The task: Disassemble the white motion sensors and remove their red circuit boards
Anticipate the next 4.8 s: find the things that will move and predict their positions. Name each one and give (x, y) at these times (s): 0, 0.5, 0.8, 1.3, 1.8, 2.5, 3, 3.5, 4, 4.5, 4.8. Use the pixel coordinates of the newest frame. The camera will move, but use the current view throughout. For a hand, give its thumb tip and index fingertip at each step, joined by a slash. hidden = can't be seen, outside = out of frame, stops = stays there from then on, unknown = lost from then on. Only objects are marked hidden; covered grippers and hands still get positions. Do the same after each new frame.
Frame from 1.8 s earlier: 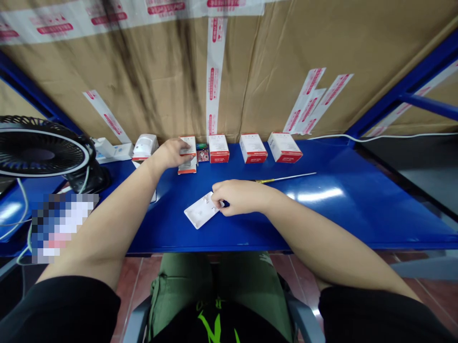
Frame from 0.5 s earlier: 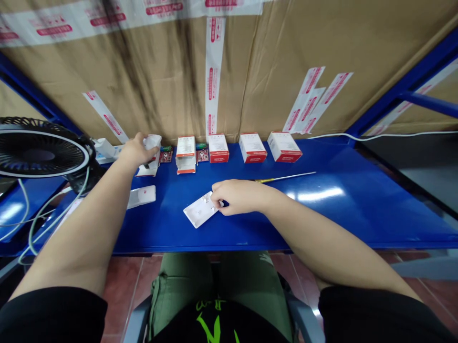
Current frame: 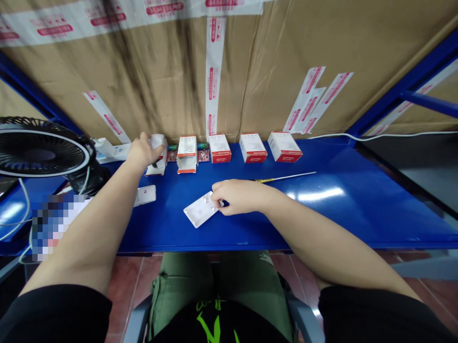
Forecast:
white sensor back cover: (201, 210) (201, 208) (207, 203) (208, 195) (212, 202) (215, 205) stops
white sensor front housing: (145, 195) (145, 195) (149, 196) (152, 197) (202, 183) (174, 188) (164, 189) (164, 190) (170, 194) (176, 194) (189, 192)
left hand: (162, 147)/(148, 138) (180, 151)/(179, 142) (178, 191)/(184, 182) (147, 208)/(153, 190) (194, 193)/(204, 179) (171, 196)/(179, 179) (160, 197)/(170, 177) (165, 198)/(172, 177) (174, 204)/(186, 182) (179, 201)/(189, 185) (197, 203)/(204, 190)
right hand: (225, 208)/(222, 213) (222, 203)/(221, 208) (225, 194)/(223, 199) (226, 194)/(226, 199) (230, 214)/(230, 216) (229, 215)/(227, 212) (202, 180)/(192, 183) (204, 179)/(199, 186) (221, 188)/(216, 193) (207, 210)/(202, 214) (227, 221)/(216, 194)

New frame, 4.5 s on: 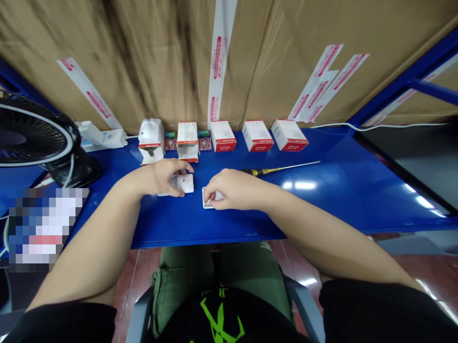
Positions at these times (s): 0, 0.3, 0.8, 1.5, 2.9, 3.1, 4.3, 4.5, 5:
white sensor back cover: (212, 197) (212, 197) (232, 201) (237, 197) (218, 185) (204, 159) hidden hidden hidden
white sensor front housing: (181, 184) (202, 182) (226, 193) (224, 195) (216, 178) (202, 150) (190, 122) (188, 126) (188, 126)
left hand: (181, 193)/(190, 175) (202, 194)/(209, 179) (230, 206)/(228, 187) (219, 207)/(229, 189) (210, 191)/(214, 172) (200, 165)/(195, 144) (198, 129)/(181, 112) (200, 120)/(179, 109) (205, 161)/(201, 153)
right hand: (212, 201)/(207, 206) (235, 212)/(222, 184) (230, 207)/(219, 181) (232, 205)/(225, 186) (231, 199)/(227, 168) (238, 185)/(236, 163) (239, 182)/(238, 169) (240, 174)/(241, 161) (212, 141)/(217, 130)

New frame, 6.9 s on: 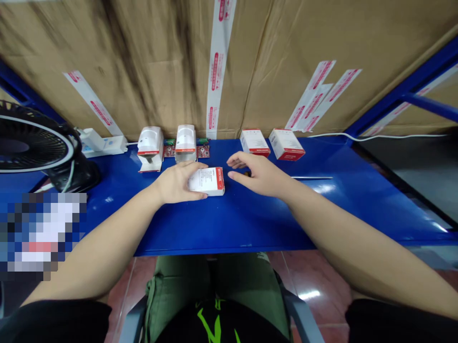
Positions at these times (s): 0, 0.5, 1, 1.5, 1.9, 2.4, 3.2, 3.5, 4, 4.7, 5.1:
red and white box: (208, 181) (209, 176) (203, 171) (208, 174) (199, 168) (200, 173) (189, 191) (189, 191) (189, 191) (189, 191) (178, 190)
white motion sensor: hidden hidden hidden hidden (227, 166) (230, 173) (217, 161) (212, 158) (216, 166) (233, 162) (227, 170)
clear plastic bag: hidden hidden hidden hidden (234, 167) (237, 171) (227, 160) (224, 158) (218, 167) (194, 142) (201, 193)
left hand: (204, 196)/(206, 169) (203, 191)/(206, 163) (203, 187)/(203, 157) (204, 180)/(209, 158) (199, 179)/(200, 153) (197, 188)/(200, 159) (209, 182)/(207, 160) (203, 169)/(201, 150) (207, 179)/(206, 149) (177, 147)/(162, 149) (187, 202)/(183, 178)
right hand: (226, 174)/(225, 168) (220, 172)/(220, 164) (230, 172)/(219, 172) (223, 171)/(225, 165) (238, 162)/(241, 164) (229, 174)/(234, 160) (229, 167)/(251, 157) (244, 150)/(242, 155) (227, 175)/(225, 168) (237, 161)/(240, 148) (225, 176)/(227, 160)

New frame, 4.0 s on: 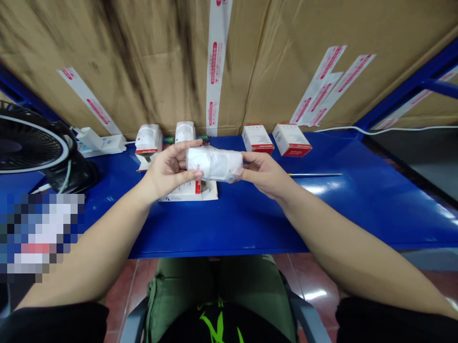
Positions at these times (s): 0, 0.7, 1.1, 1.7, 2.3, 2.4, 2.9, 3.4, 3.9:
red and white box: (184, 191) (184, 191) (174, 190) (173, 181) (199, 181) (202, 182) (197, 178) (197, 177) (203, 181)
white motion sensor: (215, 164) (234, 159) (228, 167) (209, 216) (209, 225) stops
clear plastic bag: (217, 165) (192, 139) (200, 193) (201, 161) (221, 179) (223, 180) (230, 191) (228, 169) (223, 180)
left hand: (205, 177)/(204, 145) (173, 144)/(158, 147) (185, 202)/(181, 177) (189, 181)/(167, 158) (207, 195)/(190, 175) (208, 198)/(193, 177) (204, 189)/(209, 169) (197, 185)/(217, 153) (206, 188)/(226, 160)
right hand: (227, 173)/(225, 166) (237, 158)/(242, 144) (226, 175)/(227, 158) (221, 230)/(213, 208) (217, 187)/(219, 163) (222, 183)/(223, 175) (234, 190)/(248, 187) (235, 170)/(241, 169) (217, 190)/(210, 181)

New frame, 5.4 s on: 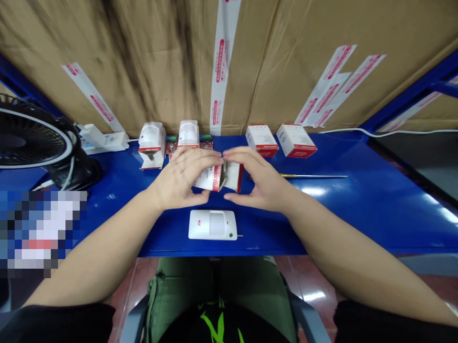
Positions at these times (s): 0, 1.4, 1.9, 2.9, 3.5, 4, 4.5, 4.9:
red and white box: (209, 176) (225, 147) (222, 139) (226, 143) stops
white motion sensor: (213, 225) (213, 225) (213, 225) (200, 207) (197, 195) (191, 185) (188, 182) (191, 179)
long screwdriver with black and yellow handle: (291, 176) (291, 176) (291, 176) (310, 191) (354, 205) (297, 183) (254, 166) (256, 173)
left hand: (209, 188)/(224, 163) (187, 162)/(189, 161) (199, 181)/(200, 180) (198, 198)/(209, 213) (187, 205)/(208, 185) (184, 196)/(208, 183) (184, 193)/(199, 183) (196, 189)/(203, 176)
right hand: (225, 192)/(220, 165) (226, 164)/(227, 155) (226, 156)/(224, 145) (274, 184)/(278, 192) (331, 236)/(343, 222) unknown

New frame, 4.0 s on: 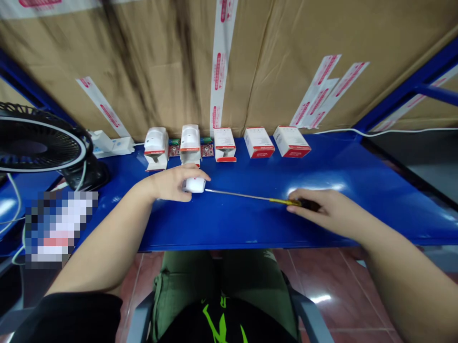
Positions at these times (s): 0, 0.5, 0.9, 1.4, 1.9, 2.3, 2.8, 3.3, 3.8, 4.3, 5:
long screwdriver with black and yellow handle: (285, 180) (250, 167) (252, 173) (249, 174) (250, 173) (251, 173) (253, 164) (251, 169) (252, 168) (250, 173) (245, 174)
left hand: (187, 194)/(209, 183) (188, 192)/(201, 183) (199, 189)/(205, 176) (200, 190)/(206, 181) (200, 189)/(207, 179) (200, 189)/(207, 179) (201, 186)/(207, 175) (199, 188)/(206, 176) (200, 190)/(207, 179) (199, 190)/(206, 179) (195, 191)/(203, 182)

